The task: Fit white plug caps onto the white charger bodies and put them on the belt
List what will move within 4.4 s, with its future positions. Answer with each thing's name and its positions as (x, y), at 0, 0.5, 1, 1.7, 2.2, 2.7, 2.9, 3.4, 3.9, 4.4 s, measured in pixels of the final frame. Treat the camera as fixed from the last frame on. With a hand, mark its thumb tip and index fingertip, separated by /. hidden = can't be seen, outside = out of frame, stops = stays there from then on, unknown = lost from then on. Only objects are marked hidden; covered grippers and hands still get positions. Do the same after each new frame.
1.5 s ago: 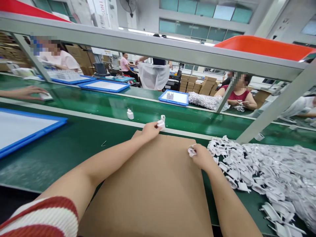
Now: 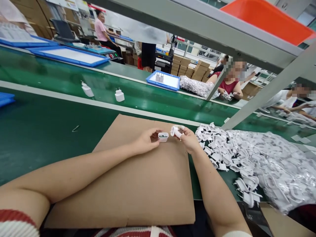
white charger body: (163, 137) (143, 127) (140, 130) (154, 138) (150, 146) (125, 139) hidden (131, 122) hidden (143, 126)
white plug cap: (175, 132) (162, 132) (161, 133) (164, 135) (164, 134) (157, 128) (161, 123) (160, 124) (161, 123) (162, 133)
left hand: (162, 141)/(163, 131) (164, 141)/(164, 137) (164, 141)/(161, 138) (162, 140)/(163, 136) (161, 140)/(161, 140) (160, 136)/(162, 134) (163, 142)/(162, 124) (157, 141)/(161, 125) (158, 135)/(159, 122) (159, 139)/(163, 131)
right hand: (173, 132)/(173, 128) (168, 135)/(162, 130) (168, 138)/(161, 138) (166, 139)/(162, 135) (164, 135)/(166, 126) (159, 141)/(159, 128) (163, 136)/(166, 124) (159, 141)/(164, 126) (160, 139)/(165, 125) (163, 136)/(164, 133)

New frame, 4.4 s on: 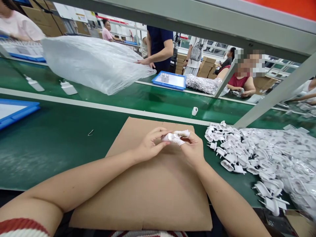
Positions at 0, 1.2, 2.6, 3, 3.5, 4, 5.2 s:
white charger body: (167, 138) (169, 144) (168, 132) (171, 137) (168, 140) (158, 140) (157, 112)
white plug cap: (174, 136) (178, 133) (185, 132) (188, 129) (174, 132) (154, 136) (157, 108)
left hand: (169, 141)/(174, 133) (162, 149)/(166, 154) (165, 135)/(165, 134) (170, 141)/(169, 142) (171, 144)/(171, 142) (173, 145)/(173, 142) (161, 115)/(160, 112)
right hand: (174, 138)/(175, 135) (176, 133)/(179, 131) (182, 129)/(185, 128) (186, 128)/(189, 127) (179, 131)/(181, 130) (174, 141)/(169, 138) (204, 134)/(210, 130)

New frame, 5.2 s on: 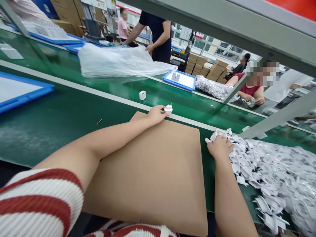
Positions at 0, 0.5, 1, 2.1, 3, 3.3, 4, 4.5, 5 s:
white charger body: (168, 112) (102, 83) stops
white plug cap: (169, 107) (100, 77) stops
white charger body: (143, 95) (138, 90) hidden (176, 140) (160, 103) (136, 94) stops
white plug cap: hidden (210, 131) (196, 134) (178, 137) (161, 99) (135, 89) stops
white plug cap: hidden hidden hidden hidden hidden hidden (207, 141) (207, 138) (202, 135)
left hand: (169, 114)/(168, 111) (142, 95)/(135, 87) unknown
right hand: (209, 139)/(216, 136) (209, 135)/(208, 135) (193, 135)/(194, 130) (184, 141)/(177, 136) (215, 146)/(213, 141) (214, 143)/(210, 136) (209, 143)/(209, 134) (209, 141)/(207, 132) (199, 134)/(199, 130)

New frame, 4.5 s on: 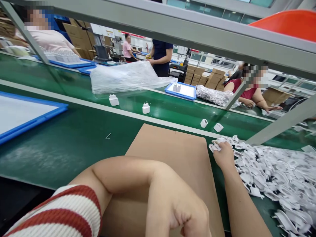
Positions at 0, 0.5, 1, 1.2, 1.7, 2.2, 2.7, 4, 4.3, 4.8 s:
white charger body: (204, 123) (204, 123) (196, 121) (193, 120) (199, 132) (192, 154) (188, 154) (181, 157) (185, 135) (153, 123)
white plug cap: (214, 147) (212, 145) (206, 159) (207, 159) (210, 155) (220, 158) (195, 152) (182, 155) (186, 132) (152, 119)
white charger body: (218, 127) (218, 127) (218, 127) (218, 127) (218, 127) (218, 127) (218, 127) (218, 127) (218, 127) (211, 137)
white plug cap: hidden hidden (212, 148) (212, 148) (212, 148) (212, 148) (212, 148) (212, 148) (210, 146) (207, 143)
right hand: (216, 150)/(213, 141) (205, 144)/(205, 139) (193, 157)/(189, 152) (193, 158)/(189, 153) (195, 151)/(193, 148) (200, 146)/(198, 145) (191, 150)/(191, 148) (187, 153)/(184, 143) (204, 146)/(209, 137) (208, 143)/(207, 141)

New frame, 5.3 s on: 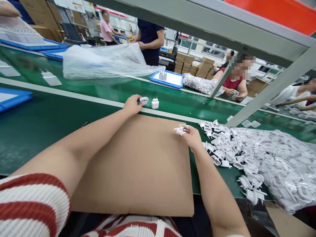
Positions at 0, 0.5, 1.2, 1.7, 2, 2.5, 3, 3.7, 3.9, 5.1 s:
white charger body: (172, 125) (164, 137) (158, 134) (157, 136) (158, 137) (166, 137) (165, 130) (158, 126) (156, 127) (157, 124)
white plug cap: (180, 131) (176, 131) (170, 136) (170, 136) (170, 134) (168, 133) (167, 127) (169, 125) (166, 126) (181, 133)
right hand: (176, 130)/(179, 126) (173, 131)/(172, 124) (172, 136)/(164, 133) (171, 137)/(164, 134) (171, 137)/(165, 133) (170, 139)/(171, 123) (170, 139)/(165, 126) (170, 139)/(167, 126) (163, 140)/(167, 124) (179, 129)/(178, 124)

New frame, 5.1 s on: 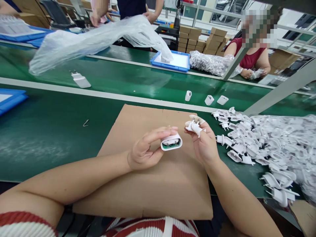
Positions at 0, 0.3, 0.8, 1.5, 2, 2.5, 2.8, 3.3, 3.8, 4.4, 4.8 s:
white charger body: (171, 142) (170, 143) (170, 145) (170, 146) (171, 147) (170, 136) (168, 134) (169, 130) (173, 135) stops
white plug cap: (193, 127) (190, 128) (188, 130) (184, 132) (183, 133) (183, 135) (181, 135) (184, 129) (179, 129) (172, 133) (173, 132)
left hand: (168, 148)/(171, 135) (169, 151)/(169, 137) (170, 154)/(168, 139) (168, 152)/(171, 142) (169, 153)/(174, 144) (170, 127)/(176, 130) (167, 124)/(175, 128) (173, 133)/(172, 120) (176, 141)/(177, 132) stops
right hand: (192, 124)/(190, 117) (189, 126)/(187, 118) (186, 127)/(183, 120) (180, 132)/(180, 123) (179, 136)/(177, 125) (180, 137)/(176, 127) (175, 136)/(173, 133) (180, 126)/(182, 122) (178, 126)/(180, 125) (173, 134)/(171, 130) (174, 135)/(173, 131)

